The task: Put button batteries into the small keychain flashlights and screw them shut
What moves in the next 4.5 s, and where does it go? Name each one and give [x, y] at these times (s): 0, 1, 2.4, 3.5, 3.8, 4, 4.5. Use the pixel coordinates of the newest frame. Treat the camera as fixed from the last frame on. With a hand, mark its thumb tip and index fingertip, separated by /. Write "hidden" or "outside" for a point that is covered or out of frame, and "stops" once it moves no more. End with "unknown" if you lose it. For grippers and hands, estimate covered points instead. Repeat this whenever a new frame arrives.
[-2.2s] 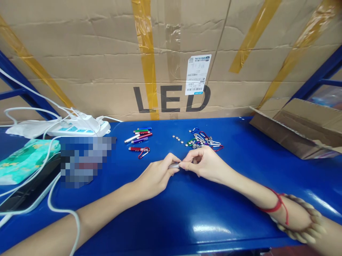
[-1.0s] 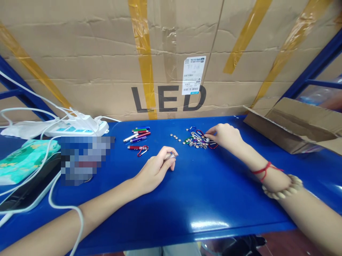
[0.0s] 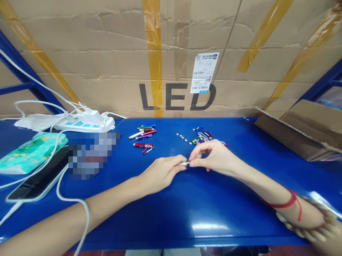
silver flashlight body: [182, 164] [183, 172] [183, 171] [182, 167] [179, 162] [181, 164] [182, 167]
end cap with purple carabiner: [189, 164] [189, 172] [188, 171] [189, 167] [187, 161] [188, 164] [188, 168]
left hand: [183, 164]/[184, 170] [182, 172]/[184, 175] [184, 171]/[188, 176] [184, 169]/[190, 166] [181, 162]/[186, 161] [183, 164]/[188, 165] [184, 166]/[180, 171]
right hand: [186, 165]/[187, 163] [188, 171]/[194, 181] [182, 176]/[194, 184] [187, 167]/[195, 182] [187, 164]/[188, 158] [194, 162]/[189, 164] [192, 162]/[190, 166]

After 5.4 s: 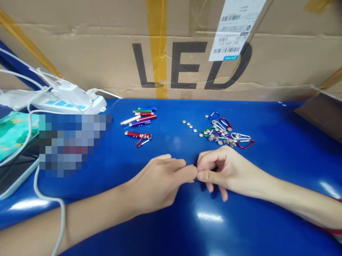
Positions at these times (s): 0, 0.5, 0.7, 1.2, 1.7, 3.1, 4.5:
silver flashlight body: [189, 178] [186, 171] [187, 167] [187, 173] [190, 181] stops
end cap with purple carabiner: [197, 174] [196, 172] [196, 168] [197, 173] [197, 180] [196, 178] [196, 181]
left hand: [178, 172]/[188, 182] [189, 169]/[196, 168] [188, 165]/[198, 165] [186, 169]/[190, 177] [187, 175]/[188, 185] [180, 175]/[186, 184] [189, 180]/[191, 192]
right hand: [191, 184]/[200, 183] [195, 179]/[203, 182] [193, 173]/[197, 172] [204, 170]/[198, 174] [195, 173]/[200, 182] [193, 176]/[195, 181] [211, 183]/[205, 186]

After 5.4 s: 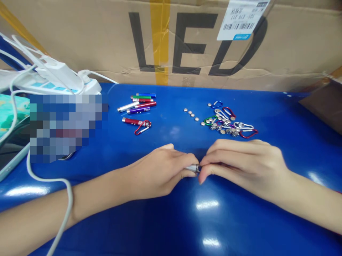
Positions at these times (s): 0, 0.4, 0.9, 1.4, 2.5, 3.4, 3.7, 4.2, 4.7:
silver flashlight body: [190, 169] [192, 170] [191, 175] [194, 176] [191, 167] [186, 161] [182, 152] [187, 147] [194, 159]
end cap with purple carabiner: [198, 169] [200, 170] [201, 173] [201, 177] [200, 168] [203, 158] [199, 147] [207, 146] [207, 160]
left hand: [192, 169]/[194, 176] [188, 169]/[190, 175] [183, 166]/[187, 177] [192, 171]/[190, 183] [197, 166]/[195, 174] [197, 161]/[197, 160] [195, 153]/[191, 150] [186, 148]/[192, 148] [193, 159]/[202, 159]
right hand: [202, 169]/[202, 172] [205, 170]/[205, 179] [196, 171]/[207, 179] [207, 174]/[218, 178] [201, 172]/[206, 174] [198, 173]/[204, 166] [202, 160]/[198, 141] [213, 150]/[203, 141] [206, 162]/[203, 155]

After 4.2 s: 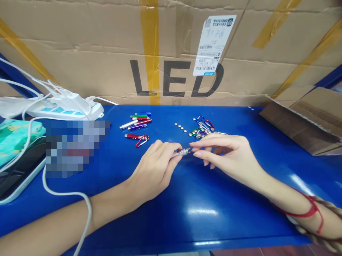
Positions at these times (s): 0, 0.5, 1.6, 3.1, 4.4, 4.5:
silver flashlight body: [178, 153] [183, 161] [185, 165] [178, 157] stops
end cap with purple carabiner: [190, 150] [191, 160] [191, 164] [189, 156] [201, 133] [202, 133]
left hand: [177, 153]/[181, 153] [182, 160]/[188, 160] [185, 163]/[184, 172] [182, 158]/[188, 155] [179, 157]/[180, 152] [179, 157]/[180, 152]
right hand: [193, 152]/[188, 147] [190, 161]/[189, 157] [185, 167]/[190, 163] [194, 158]/[188, 156] [205, 134]/[204, 134] [206, 135]/[204, 134]

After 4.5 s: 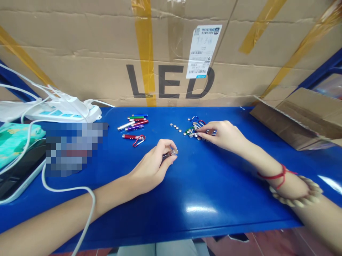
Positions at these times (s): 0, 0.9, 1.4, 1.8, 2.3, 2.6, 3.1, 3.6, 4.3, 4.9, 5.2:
silver flashlight body: [170, 153] [176, 155] [179, 163] [178, 160] [179, 166] [182, 171] [179, 171] [178, 168] [176, 163] [177, 170] [178, 171]
end cap with keychain clip: hidden [185, 151] [186, 162] [185, 159] [183, 166] [187, 172] [182, 168] [182, 166] [181, 163] [183, 171] [183, 170]
left hand: [173, 154]/[174, 149] [175, 156]/[182, 154] [178, 162]/[186, 164] [175, 160]/[184, 161] [181, 165]/[179, 177] [183, 172]/[182, 182] [170, 169]/[177, 175] [168, 172]/[180, 177] [178, 162]/[182, 165] [180, 169]/[177, 173] [177, 170]/[178, 174]
right hand: [199, 134]/[197, 133] [188, 154]/[188, 155] [185, 170]/[187, 162] [177, 163]/[184, 159] [184, 170]/[185, 166] [185, 175]/[197, 176] [182, 169]/[186, 178] [181, 169]/[189, 184] [178, 166]/[186, 175] [185, 170]/[186, 178] [182, 167]/[186, 178]

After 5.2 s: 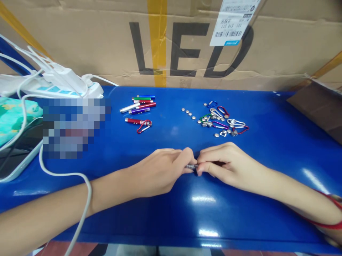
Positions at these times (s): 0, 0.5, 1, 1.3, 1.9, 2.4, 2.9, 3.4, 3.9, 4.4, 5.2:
silver flashlight body: [190, 167] [190, 165] [191, 164] [190, 162] [191, 166] [191, 164] [190, 162] [189, 163] [187, 163] [185, 162] [177, 147]
end cap with keychain clip: [196, 167] [196, 165] [195, 163] [196, 162] [198, 167] [196, 165] [194, 162] [194, 162] hidden hidden [188, 143]
left hand: [188, 165]/[190, 170] [177, 164]/[188, 176] [185, 164]/[195, 168] [188, 162]/[196, 164] [189, 166]/[194, 169] [181, 164]/[201, 158] [183, 162]/[200, 155] [185, 163]/[200, 155] [174, 170]/[200, 160] [169, 169]/[201, 163] [190, 146]/[191, 148]
right hand: [196, 163]/[199, 176] [190, 172]/[200, 184] [195, 162]/[200, 174] [206, 164]/[202, 163] [204, 165]/[202, 167] [199, 162]/[198, 163] [195, 162]/[198, 166] [191, 159]/[209, 171] [186, 166]/[209, 180] [193, 164]/[198, 171] [187, 149]/[185, 149]

